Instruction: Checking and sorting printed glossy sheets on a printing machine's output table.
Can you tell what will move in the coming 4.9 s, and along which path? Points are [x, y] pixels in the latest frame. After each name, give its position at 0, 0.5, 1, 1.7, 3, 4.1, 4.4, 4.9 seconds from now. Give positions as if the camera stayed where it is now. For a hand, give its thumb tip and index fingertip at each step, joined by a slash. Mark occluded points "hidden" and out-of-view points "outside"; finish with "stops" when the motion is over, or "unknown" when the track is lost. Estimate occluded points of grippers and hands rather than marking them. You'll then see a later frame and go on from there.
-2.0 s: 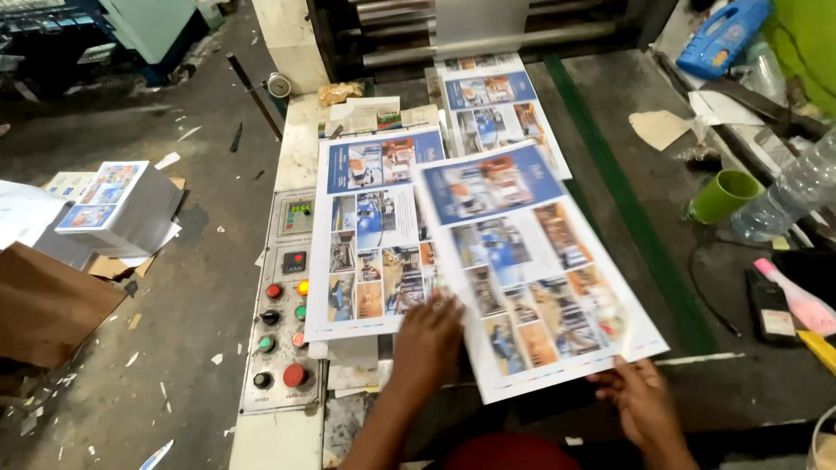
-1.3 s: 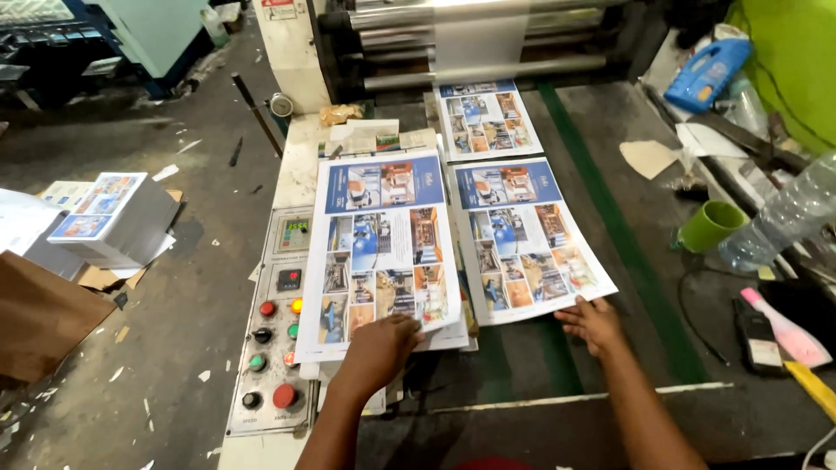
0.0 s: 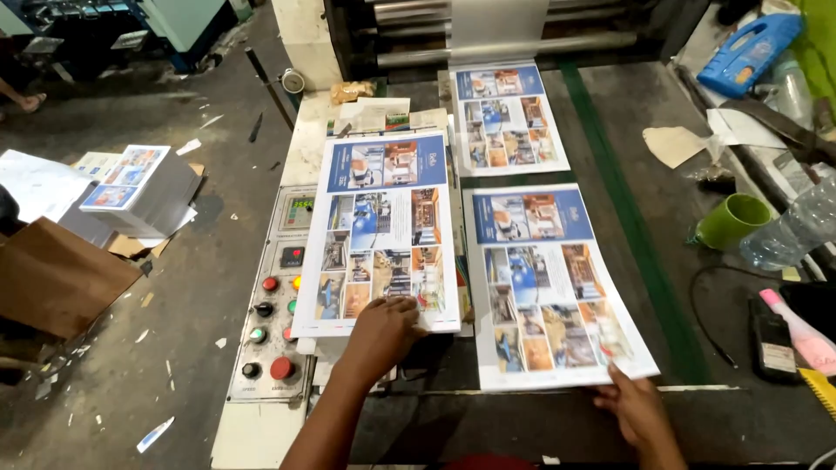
glossy printed sheet: [549, 281] [528, 195] [528, 195] [528, 195] [528, 195] hidden hidden hidden
glossy printed sheet: [383, 230] [373, 227] [411, 237] [555, 275] [526, 113] stops
glossy printed sheet: hidden hidden hidden [407, 239] [541, 280] [544, 94] stops
glossy printed sheet: hidden hidden hidden hidden [371, 229] [383, 226] [413, 232] [553, 252]
left hand: [422, 332]/[414, 320] [395, 300]/[391, 297] [463, 334]/[461, 325] [428, 355]/[412, 313] [451, 337]/[446, 313] [374, 288]/[374, 287] [447, 316]/[443, 315] [457, 348]/[451, 318]
right hand: [611, 369]/[605, 365] [579, 315]/[578, 304] [521, 372]/[511, 345] [635, 376]/[631, 369] [600, 381]/[597, 365] [576, 328]/[577, 313] [533, 353]/[525, 335] [611, 363]/[602, 357]

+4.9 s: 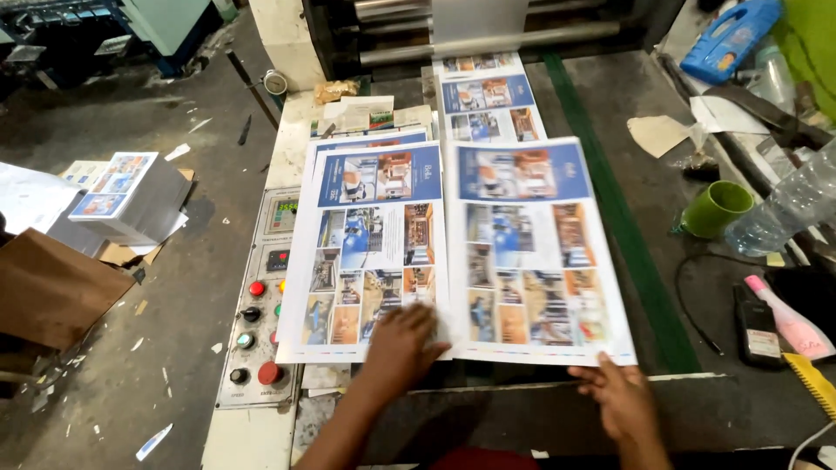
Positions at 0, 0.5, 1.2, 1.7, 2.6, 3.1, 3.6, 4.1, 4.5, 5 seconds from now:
glossy printed sheet: [536, 248] [523, 239] [496, 124] [496, 124] [496, 124] [496, 124] hidden hidden hidden hidden
glossy printed sheet: [370, 245] [367, 237] [449, 271] [562, 283] [481, 97] stops
glossy printed sheet: hidden hidden [360, 241] [360, 241] [379, 271] [482, 293] [557, 298] [522, 235] [490, 116] [490, 116]
glossy printed sheet: hidden hidden hidden hidden hidden [359, 236] [359, 236] [363, 242] [390, 267] [526, 261]
left hand: [445, 348]/[439, 317] [408, 335]/[406, 325] [521, 389]/[513, 374] [415, 344]/[403, 300] [420, 335]/[418, 330] [469, 363]/[467, 354] [414, 331]/[406, 316] [399, 316]/[397, 313] [455, 346]/[450, 340] [437, 331]/[433, 316]
right hand: [602, 355]/[592, 349] [588, 317]/[579, 314] [526, 365]/[513, 360] [646, 379]/[634, 377] [566, 334]/[559, 327] [574, 366]/[562, 363] [636, 388]/[627, 383] [576, 297]/[568, 297] [522, 360]/[511, 345] [609, 363]/[601, 357]

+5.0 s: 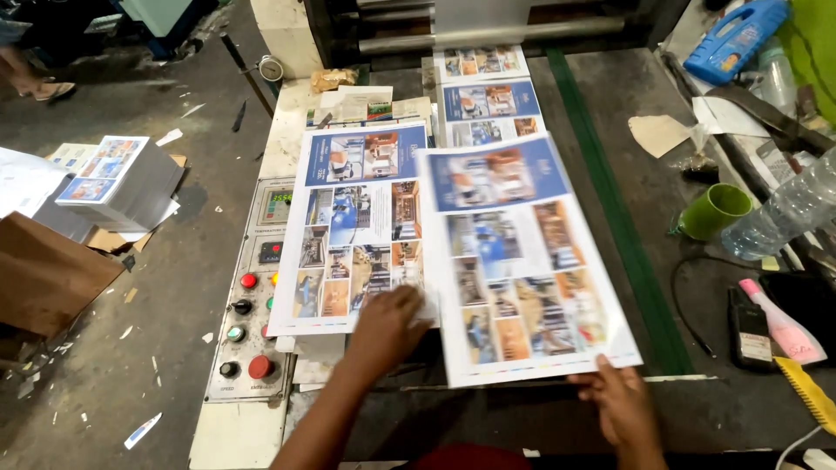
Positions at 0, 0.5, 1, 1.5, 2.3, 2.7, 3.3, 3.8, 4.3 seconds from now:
glossy printed sheet: [520, 255] [528, 258] [464, 92] [464, 92] [464, 92] [464, 92] [464, 92] hidden hidden
glossy printed sheet: [358, 225] [358, 225] [355, 224] [430, 243] [516, 254] [492, 132] stops
glossy printed sheet: hidden hidden hidden [325, 254] [368, 233] [371, 244] [494, 269] [546, 290] [520, 222]
left hand: [430, 324]/[426, 309] [400, 320]/[394, 314] [367, 284]/[365, 283] [496, 369]/[496, 348] [394, 331]/[392, 315] [403, 335]/[405, 318] [460, 344]/[458, 329] [408, 319]/[404, 299] [402, 309]/[390, 311]
right hand: [600, 359]/[593, 352] [592, 350]/[586, 345] [579, 326]/[583, 311] [510, 356]/[494, 344] [588, 336]/[585, 330] [573, 312]/[572, 302] [583, 353]/[578, 345] [619, 377]/[616, 371] [572, 291]/[568, 287]

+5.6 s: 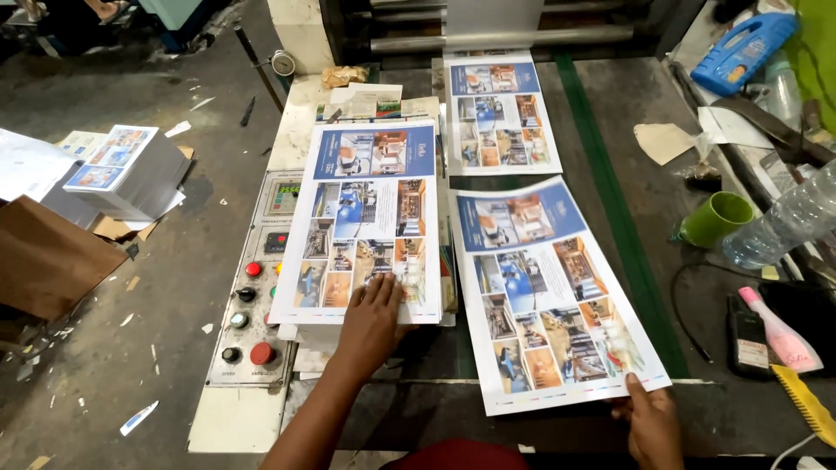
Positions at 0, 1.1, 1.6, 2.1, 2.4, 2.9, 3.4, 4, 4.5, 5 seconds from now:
glossy printed sheet: [549, 290] [506, 143] [493, 32] [493, 32] [493, 32] [493, 32] [493, 32] hidden hidden hidden
glossy printed sheet: [363, 215] [359, 196] [373, 155] [527, 196] [518, 166] [494, 62] stops
glossy printed sheet: hidden hidden hidden [366, 213] [366, 213] [360, 187] [483, 223] [525, 194] [523, 47] [523, 47]
glossy printed sheet: hidden hidden hidden hidden hidden hidden [365, 191] [365, 191] [369, 181] [484, 239]
left hand: [414, 325]/[397, 283] [393, 317]/[395, 300] [409, 291]/[410, 273] [452, 326]/[447, 306] [407, 323]/[402, 293] [377, 280]/[375, 269] [502, 349]/[500, 331] [400, 319]/[396, 298] [373, 290]/[376, 279] [487, 346]/[488, 325]
right hand: [630, 374]/[623, 370] [553, 208]/[552, 202] [508, 270]/[500, 260] [593, 320]/[587, 315] [578, 280]/[574, 274] [542, 231]/[545, 225] [561, 330]/[555, 315] [579, 294]/[573, 291] [561, 290]/[556, 279] [555, 335]/[545, 324]

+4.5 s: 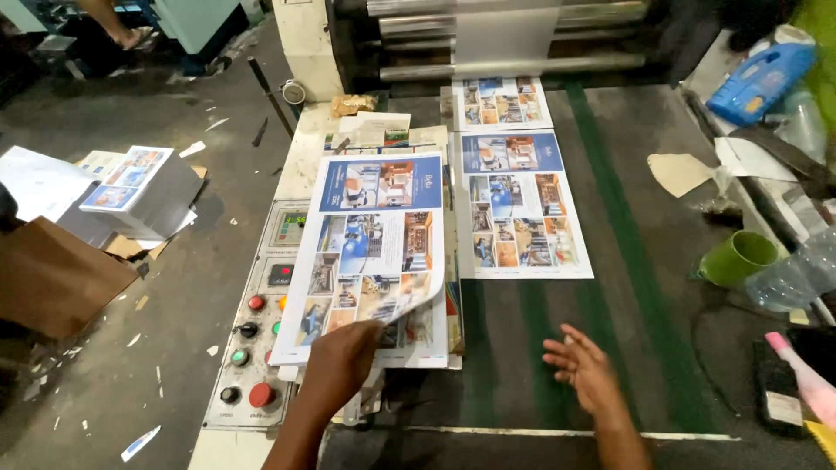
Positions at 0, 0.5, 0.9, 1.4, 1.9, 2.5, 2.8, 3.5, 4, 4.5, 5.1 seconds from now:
glossy printed sheet: [370, 248] [490, 302] [566, 306] [535, 242] [518, 140] [518, 140] [518, 140] [518, 140] [518, 140] hidden hidden
glossy printed sheet: hidden [388, 274] [388, 274] [388, 274] [443, 303] [566, 304] [550, 278] [521, 144] stops
glossy printed sheet: hidden hidden hidden hidden [379, 253] [379, 253] [379, 253] [418, 279] [535, 290] [541, 272] [514, 141]
glossy printed sheet: hidden hidden hidden hidden hidden hidden hidden [320, 260] [320, 260] [384, 252] [414, 284]
left hand: [375, 341]/[378, 329] [493, 407]/[494, 384] [407, 371]/[401, 334] [402, 372]/[397, 350] [457, 367]/[459, 352] [422, 379]/[413, 331] [414, 365]/[412, 346] [486, 379]/[484, 368] [450, 386]/[434, 336] [410, 354]/[411, 348] [469, 371]/[466, 362]
right hand: [573, 338]/[568, 325] [566, 390]/[555, 376] [634, 400]/[628, 393] [570, 314]/[565, 312] [516, 383]/[504, 364] [624, 399]/[619, 389] [593, 365]/[589, 356] [523, 372]/[509, 358] [614, 385]/[604, 380] [597, 359]/[590, 353] [531, 372]/[521, 359]

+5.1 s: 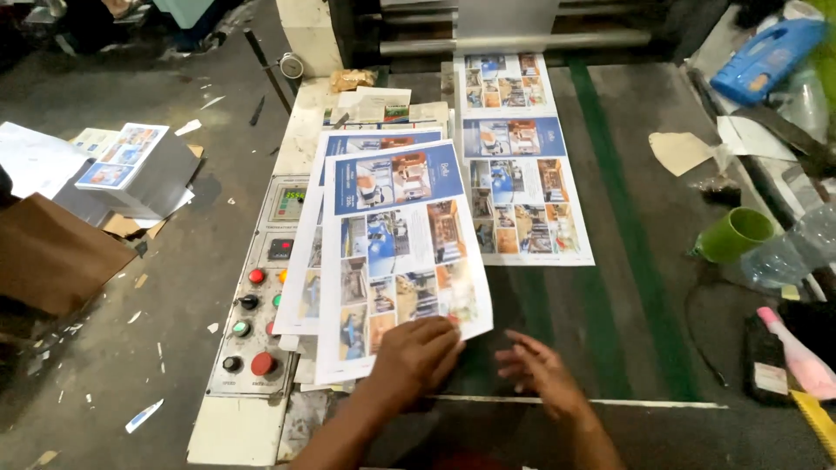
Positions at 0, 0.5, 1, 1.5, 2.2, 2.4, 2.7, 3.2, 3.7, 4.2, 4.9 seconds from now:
glossy printed sheet: [398, 255] [527, 259] [547, 263] [523, 187] [512, 55] [512, 55] [512, 55] [512, 55] [512, 55] [512, 55] hidden
glossy printed sheet: [306, 235] [306, 235] [306, 235] [380, 208] [375, 170] [428, 197] [503, 249] [535, 202] [534, 126] stops
glossy printed sheet: hidden hidden hidden hidden hidden [341, 204] [341, 204] [341, 204] [385, 201] [470, 247] [536, 221]
glossy printed sheet: hidden hidden hidden hidden hidden hidden hidden hidden hidden [347, 232] [378, 219]
left hand: [459, 346]/[456, 338] [454, 350]/[443, 318] [418, 344]/[411, 304] [397, 320]/[402, 306] [397, 298]/[399, 280] [489, 344]/[489, 321] [448, 341]/[451, 320] [413, 331]/[410, 310] [390, 301]/[388, 295] [507, 376]/[506, 346] [406, 332]/[404, 313]
right hand: [522, 348]/[513, 336] [596, 361]/[586, 352] [616, 364]/[610, 360] [573, 287]/[567, 283] [527, 267]/[520, 259] [495, 336]/[493, 323] [582, 350]/[573, 345] [580, 293]/[574, 291] [559, 292]/[555, 282] [527, 350]/[509, 344] [591, 304]/[587, 299]

